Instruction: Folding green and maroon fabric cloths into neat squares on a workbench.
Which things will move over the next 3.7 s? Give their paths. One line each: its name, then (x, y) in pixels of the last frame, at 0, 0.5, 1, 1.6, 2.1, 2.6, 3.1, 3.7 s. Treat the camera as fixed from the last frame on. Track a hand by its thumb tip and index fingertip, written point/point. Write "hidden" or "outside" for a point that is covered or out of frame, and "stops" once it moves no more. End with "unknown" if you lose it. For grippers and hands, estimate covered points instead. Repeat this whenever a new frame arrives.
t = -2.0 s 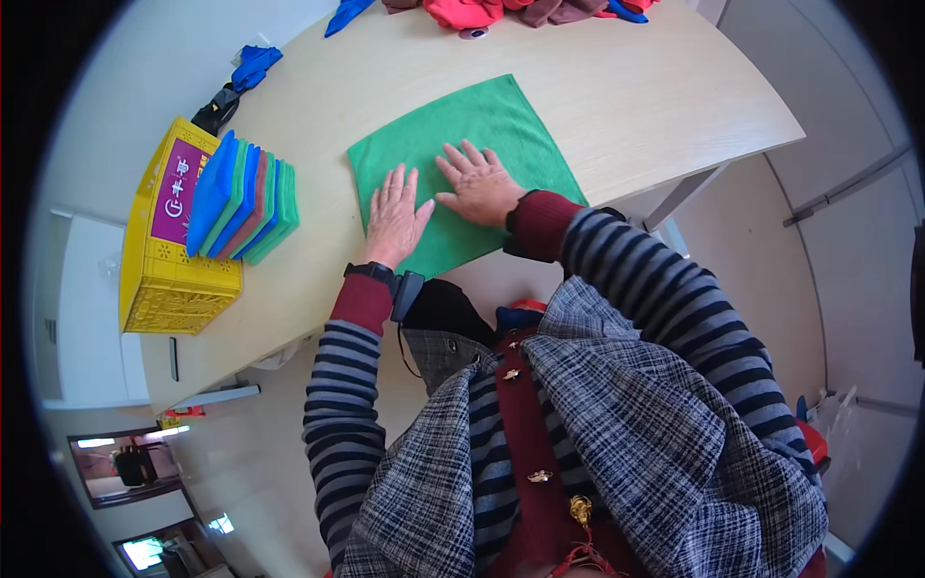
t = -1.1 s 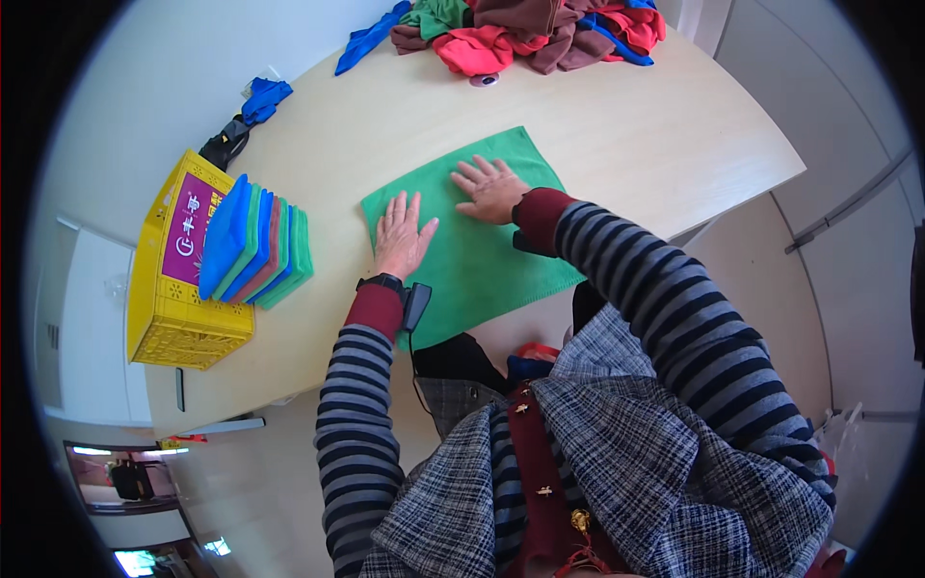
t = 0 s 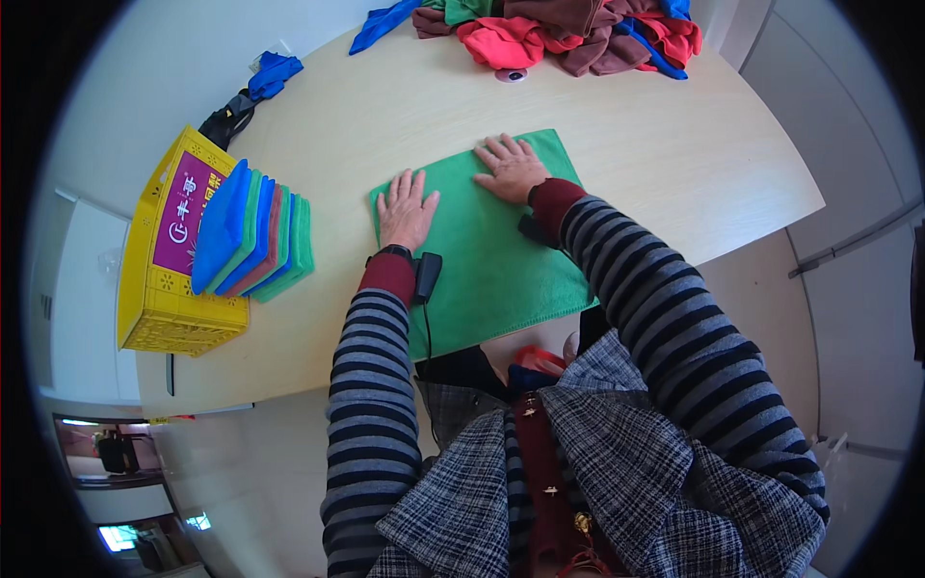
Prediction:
green cloth: (484, 238) (484, 238) (484, 238) (484, 238) (496, 270) (471, 246) (477, 251) (477, 275)
left hand: (438, 197)/(420, 171) (397, 238)/(371, 219) (477, 327)/(454, 291) (427, 368)/(425, 340) (411, 390)/(409, 379) (358, 269)/(351, 279) (371, 292)/(353, 277) (381, 311)/(366, 295)
right hand: (475, 179)/(477, 148) (545, 192)/(548, 159) (497, 327)/(486, 287) (600, 311)/(577, 281) (622, 316)/(604, 300) (551, 189)/(553, 186) (579, 210)/(583, 207) (585, 245)/(589, 228)

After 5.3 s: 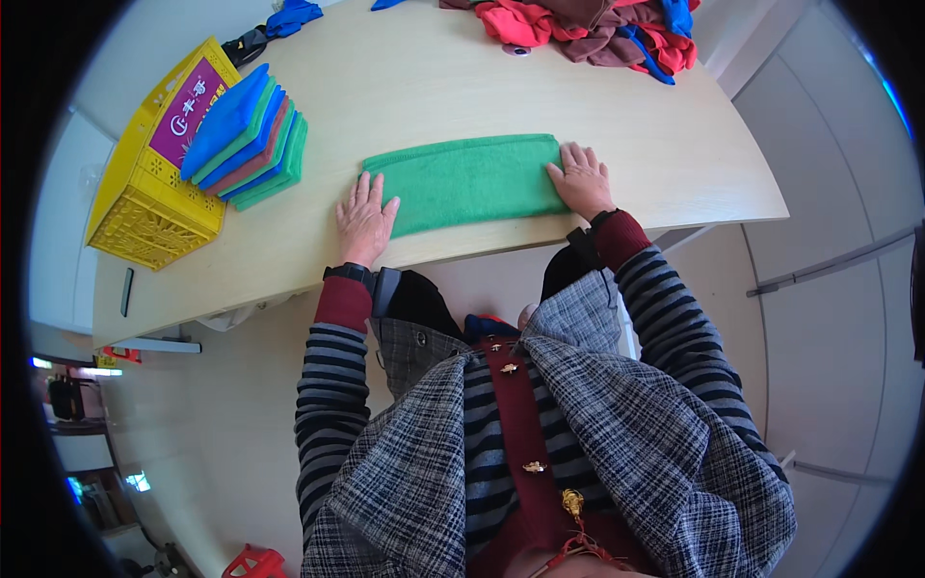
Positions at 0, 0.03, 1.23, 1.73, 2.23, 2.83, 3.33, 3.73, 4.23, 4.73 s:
green cloth: (467, 182) (467, 182) (467, 182) (467, 182) (467, 182) (496, 184) (574, 146) (545, 147) (538, 150) (530, 149)
left hand: (395, 201)/(376, 176) (392, 203)/(372, 179) (418, 222)/(403, 193) (452, 241)/(440, 207) (387, 220)/(361, 204) (388, 184)/(394, 177) (456, 105)/(455, 96) (528, 126)/(517, 115) (535, 126)/(525, 118) (477, 154)/(469, 134)
right hand: (542, 165)/(555, 139) (542, 166)/(557, 141) (508, 210)/(510, 176) (509, 216)/(508, 185) (543, 198)/(550, 169) unknown

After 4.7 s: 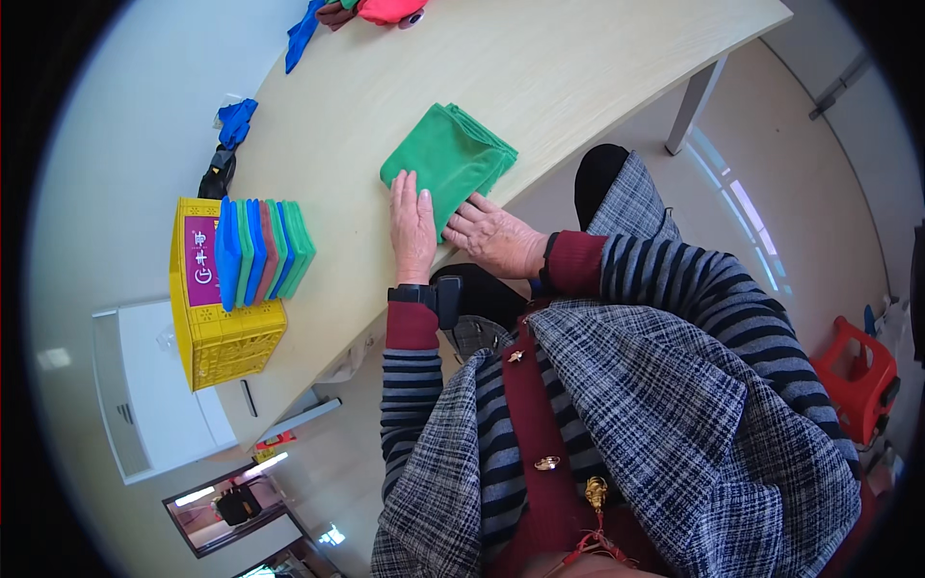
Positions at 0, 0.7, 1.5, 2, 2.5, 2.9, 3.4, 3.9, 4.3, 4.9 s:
green cloth: (449, 165) (464, 169) (452, 203) (449, 224) (452, 209) (457, 214) (464, 209) (468, 208) (473, 202) (473, 202)
left hand: (420, 193)/(406, 177) (463, 207)/(434, 182) (459, 264)/(433, 248) (453, 274)/(436, 275) (446, 269)/(430, 265) (439, 275)/(432, 272) (447, 278)/(439, 270) (449, 282)/(441, 271) (453, 275)/(444, 262) (314, 523)/(334, 510)
right hand: (470, 250)/(443, 226) (428, 207)/(422, 175) (459, 194)/(445, 162) (471, 255)/(435, 232) (489, 219)/(453, 210) (492, 222)/(455, 212) (503, 214)/(471, 201) (526, 201)/(492, 187) (446, 214)/(434, 182) (446, 243)/(436, 210)

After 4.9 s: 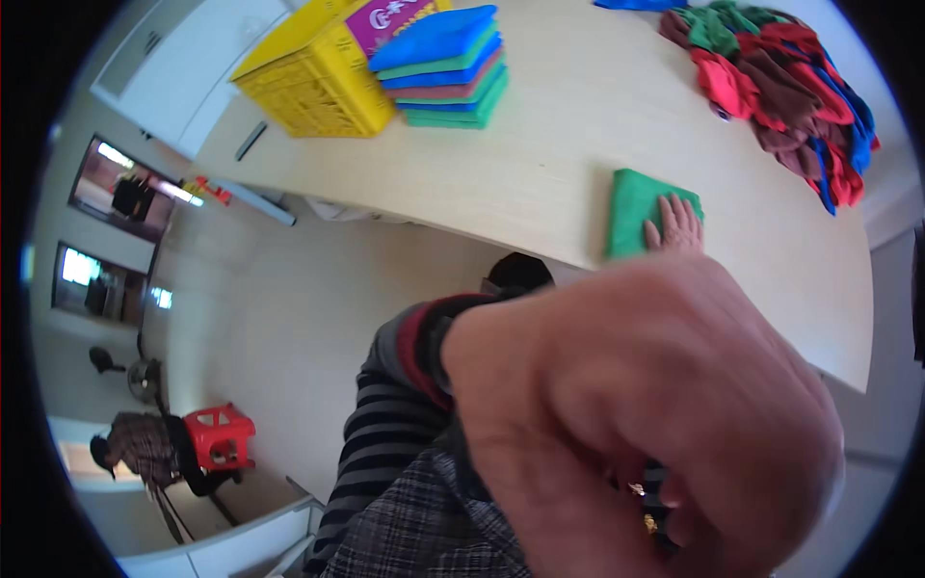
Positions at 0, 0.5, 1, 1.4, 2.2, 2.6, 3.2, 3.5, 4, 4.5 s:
green cloth: (652, 220) (652, 220) (652, 220) (652, 220) (652, 220) (652, 220) (652, 220) (652, 220) (672, 215) (639, 225)
left hand: (723, 366)/(706, 363) (756, 444)/(736, 424) (666, 216)/(668, 198) (666, 221)/(666, 185) (673, 228)/(672, 180) (669, 228)/(669, 182) (686, 212)/(676, 173) (682, 219)/(673, 177) (673, 262)/(685, 209) (623, 267)/(649, 240)

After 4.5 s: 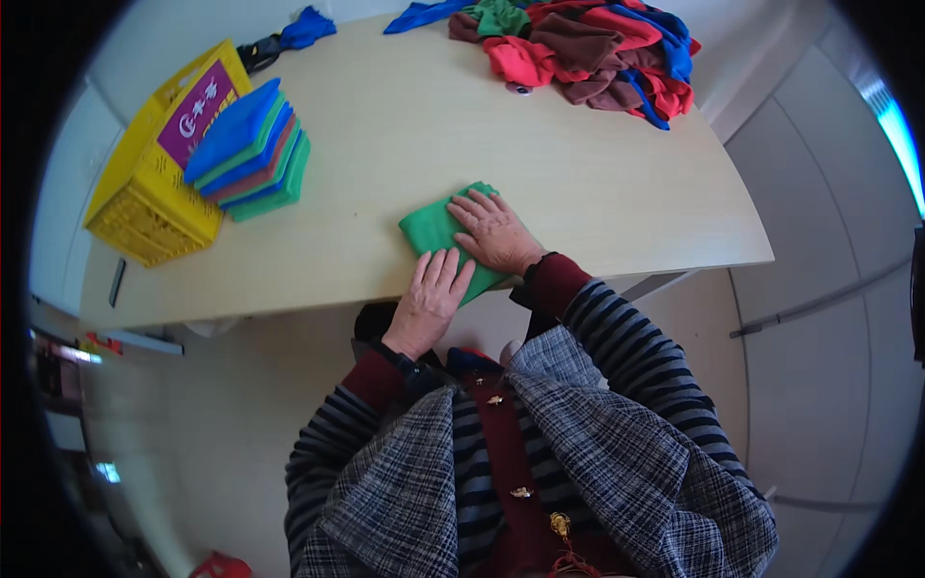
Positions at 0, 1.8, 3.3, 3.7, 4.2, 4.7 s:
left hand: (454, 293)/(467, 257) (477, 300)/(494, 257) (478, 287)/(499, 245) (480, 292)/(498, 247) (489, 298)/(494, 255) (465, 232)/(457, 197)
right hand: (459, 239)/(455, 207) (484, 228)/(488, 194) (489, 214)/(493, 180) (488, 216)/(493, 182) (488, 219)/(493, 185) (477, 224)/(481, 190)

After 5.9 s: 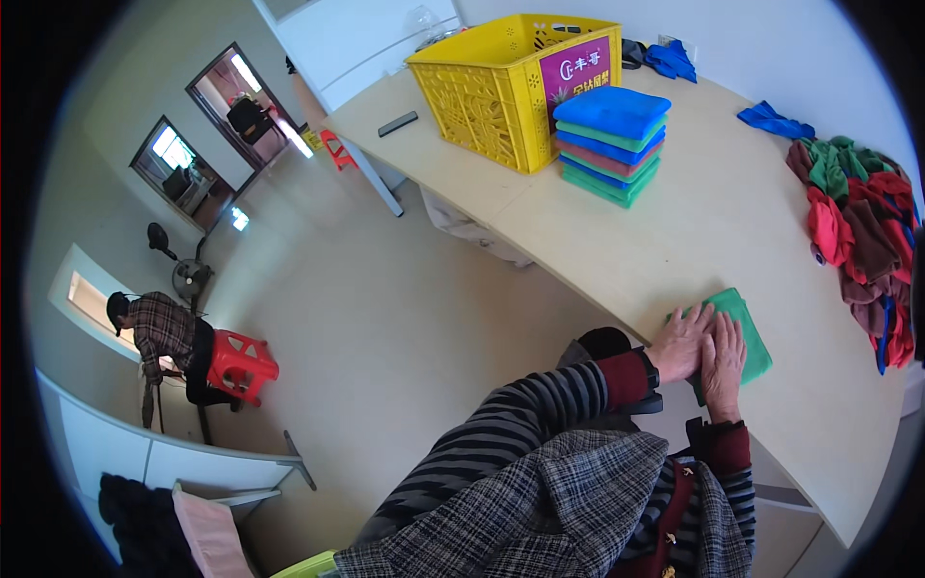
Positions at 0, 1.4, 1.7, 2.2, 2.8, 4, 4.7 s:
green cloth: (723, 344) (723, 344) (723, 344) (723, 344) (741, 307) (787, 317) (787, 317)
left hand: (709, 351)/(714, 318) (738, 313)/(744, 284) (741, 334)/(748, 299) (745, 338)/(753, 302) (741, 325)/(745, 290) (761, 312)/(763, 286) unknown
right hand: (711, 341)/(724, 317) (745, 313)/(760, 292) (743, 313)/(751, 290) (762, 311)/(774, 291) (762, 336)/(769, 327) (751, 318)/(770, 297) (758, 324)/(778, 303)

